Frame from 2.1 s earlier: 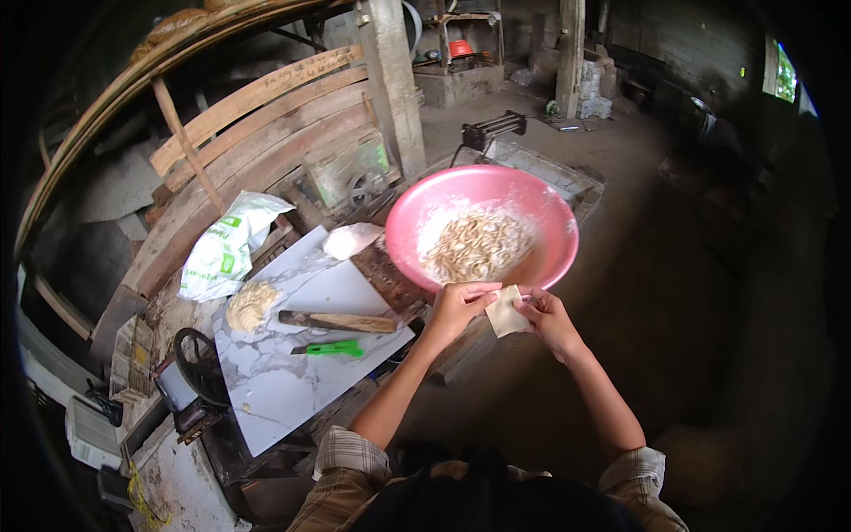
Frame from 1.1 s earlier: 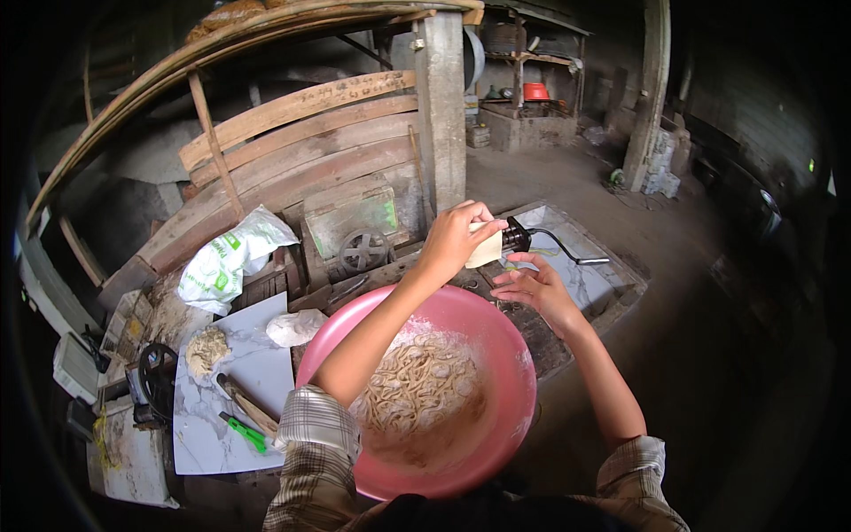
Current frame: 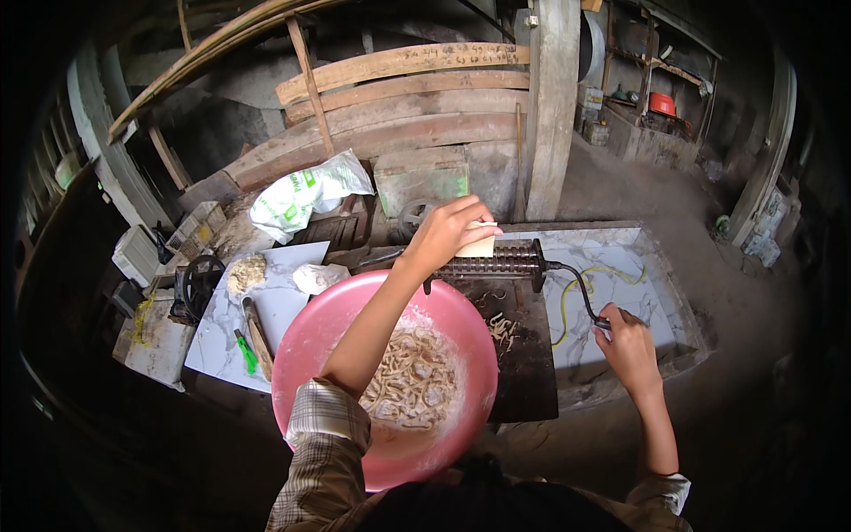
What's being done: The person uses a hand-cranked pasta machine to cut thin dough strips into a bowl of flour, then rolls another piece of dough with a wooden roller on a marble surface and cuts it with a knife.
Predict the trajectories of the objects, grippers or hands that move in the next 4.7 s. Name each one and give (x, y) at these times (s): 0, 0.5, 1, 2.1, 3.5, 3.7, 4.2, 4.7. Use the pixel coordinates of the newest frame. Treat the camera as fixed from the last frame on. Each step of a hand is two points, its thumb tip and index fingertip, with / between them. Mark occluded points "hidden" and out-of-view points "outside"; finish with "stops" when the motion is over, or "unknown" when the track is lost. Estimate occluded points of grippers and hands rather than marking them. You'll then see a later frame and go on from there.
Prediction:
bunch of dough strips: hidden hidden hidden hidden (476, 290) (471, 298) (440, 330) (393, 348)
pasta machine crank handle: (586, 297) (586, 250) (572, 255) (592, 257) (590, 242) (580, 235) (568, 264) (567, 264)
left hand: (497, 233)/(482, 221) (497, 229)/(482, 219) (468, 250)/(471, 264) (454, 258)/(472, 245) (459, 272)/(465, 271) (455, 280)/(463, 285) (432, 312)/(437, 317) (369, 336)/(388, 331)
right hand: (598, 333)/(605, 316) (612, 198)/(617, 209) (570, 225)/(576, 229) (629, 230)/(630, 236) (614, 204)/(618, 209) (590, 194)/(596, 198) (577, 282)/(579, 249) (414, 360)/(415, 340)

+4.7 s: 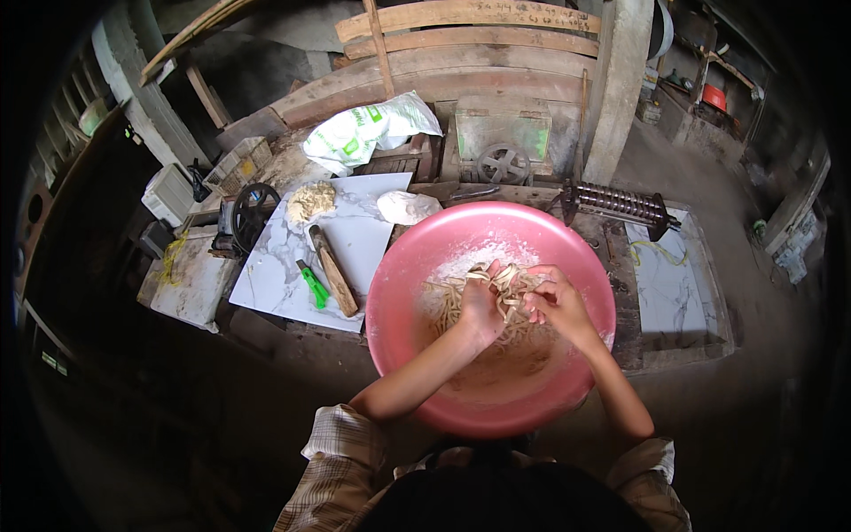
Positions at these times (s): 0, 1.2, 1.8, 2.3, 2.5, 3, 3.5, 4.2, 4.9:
bunch of dough strips: (504, 283) (464, 280) (469, 274) (479, 272) (475, 272) (465, 276) (494, 296) hidden hidden
left hand: (478, 269)/(501, 264) (451, 265)/(475, 267) (445, 259)/(473, 256) (457, 251)/(488, 254) (457, 249)/(488, 252) (469, 259)/(482, 261) (480, 295)/(485, 283) (331, 390)/(336, 386) (333, 504)/(337, 503)
right hand: (527, 297)/(527, 277) (524, 301)/(534, 288) (521, 293)/(519, 294) (508, 278)/(505, 273) (519, 277)/(522, 266) (511, 294)/(507, 287) (499, 297)/(495, 285) (658, 368)/(654, 357) (479, 464)/(477, 468)

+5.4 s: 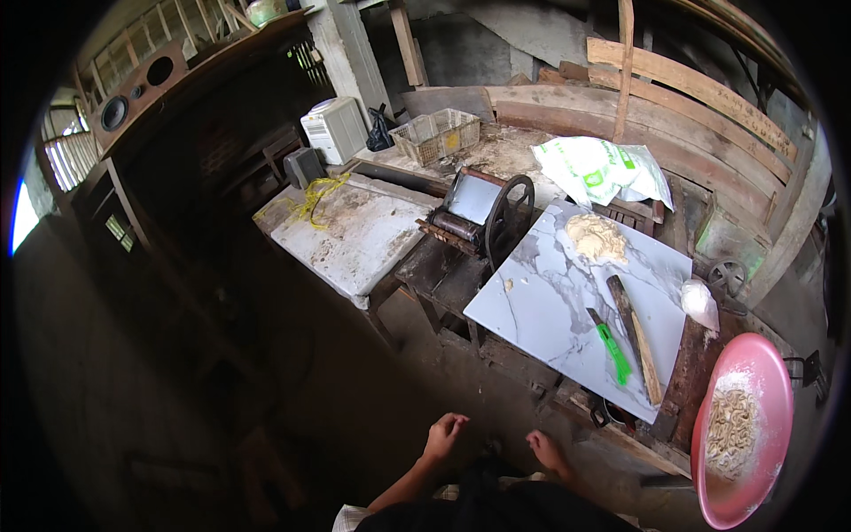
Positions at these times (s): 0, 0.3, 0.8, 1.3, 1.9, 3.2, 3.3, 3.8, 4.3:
left hand: (460, 420)/(464, 420) (534, 300)/(537, 303) (608, 273)/(619, 238) (606, 276)/(618, 237) (608, 274)/(620, 235) (607, 273)/(618, 237) (607, 274)/(617, 237) (602, 228)/(600, 214) (592, 229)/(598, 232)
right hand: (530, 441)/(528, 441) (582, 297)/(581, 287) (612, 278)/(631, 245) (617, 271)/(624, 250) (632, 265)/(636, 261) (627, 272)/(634, 268) (619, 278)/(629, 267) (639, 241)/(637, 239) (661, 255)/(644, 263)

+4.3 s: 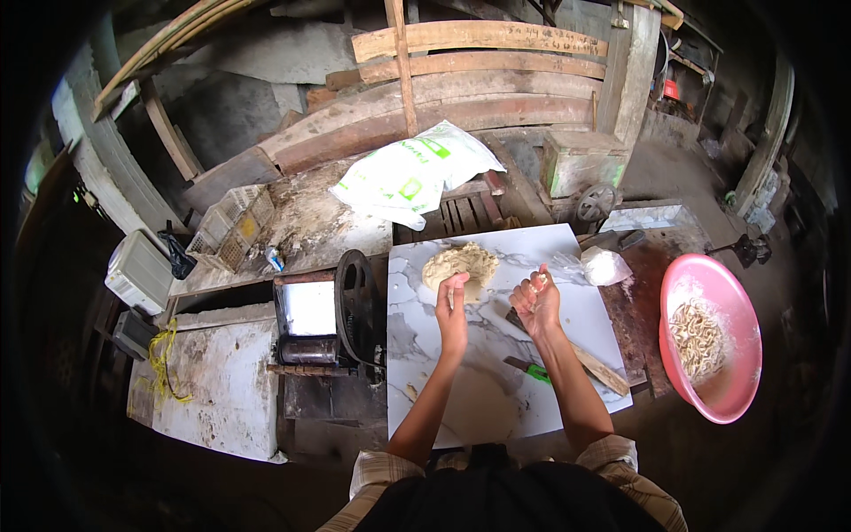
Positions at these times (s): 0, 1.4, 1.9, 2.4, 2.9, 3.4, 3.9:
small dough piece: (539, 282) (466, 334) (506, 323) (486, 327) (500, 341) (500, 350) (528, 346)
left hand: (455, 283)/(462, 278) (435, 298)/(461, 304) (423, 316)/(440, 296) (485, 297)/(476, 276) (485, 292)/(505, 284) (456, 302)/(474, 291) (449, 351)/(436, 303)
right hand: (545, 261)/(534, 283) (477, 312)/(480, 285) (511, 288)/(494, 322) (494, 312)/(507, 280) (505, 340)/(503, 300) (492, 344)/(493, 317) (543, 310)/(537, 342)

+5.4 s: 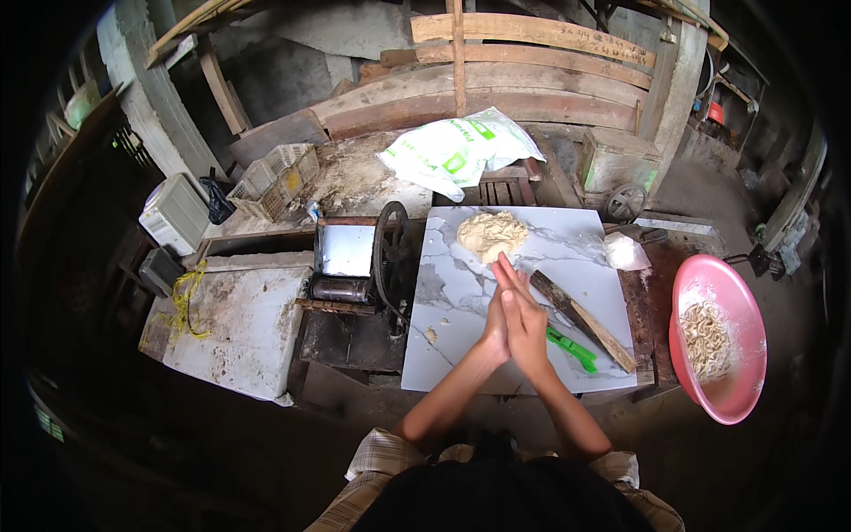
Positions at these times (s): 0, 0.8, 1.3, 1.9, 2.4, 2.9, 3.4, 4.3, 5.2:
wooden rolling pin: (584, 321) (584, 321) (584, 321) (584, 321) (584, 321) (584, 321) (584, 321) (529, 328) (526, 324)
green utility knife: (569, 346) (569, 346) (569, 346) (569, 346) (579, 351) (574, 342) (608, 297) (617, 300) (617, 300)
small dough piece: (509, 311) (506, 328) (506, 356) (505, 350) (493, 357) (499, 330) stops
left hand: (493, 284)/(510, 264) (436, 284)/(451, 275) (500, 366)/(507, 332) (507, 373)/(509, 330) (514, 359)/(517, 327) (563, 341)/(576, 324) (596, 300)/(604, 290) (498, 293)/(489, 278) (491, 284)/(463, 263)
right hand: (508, 291)/(495, 271) (496, 331)/(496, 317) (513, 362)/(513, 332) (517, 351)/(516, 322) (546, 353)/(550, 328) (568, 352)/(577, 333) (602, 308)/(610, 293) (499, 336)/(502, 321) (506, 300)/(525, 286)

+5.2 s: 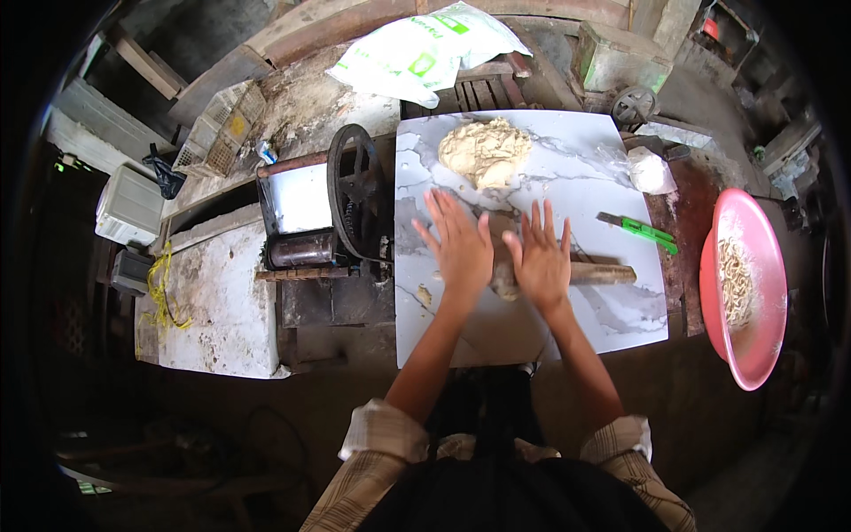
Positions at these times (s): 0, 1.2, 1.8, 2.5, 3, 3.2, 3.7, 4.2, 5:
wooden rolling pin: (537, 271) (537, 282) (535, 281) (530, 292) (543, 288) (539, 284) (536, 286) (532, 293) (526, 272)
left hand: (484, 217)/(443, 193) (483, 249)/(447, 224) (488, 254)/(482, 243) (478, 266)/(472, 267) (487, 261)/(484, 271) (481, 248)/(477, 256) (478, 268)/(476, 276) (473, 281)/(471, 288) (471, 245)/(464, 246)
right hand: (506, 238)/(528, 214) (496, 266)/(523, 230) (505, 253)/(528, 228) (533, 267)/(542, 269) (522, 267)/(533, 247) (514, 259)/(528, 232) (506, 270)/(518, 247) (501, 281)/(515, 251) (501, 238)/(505, 213)

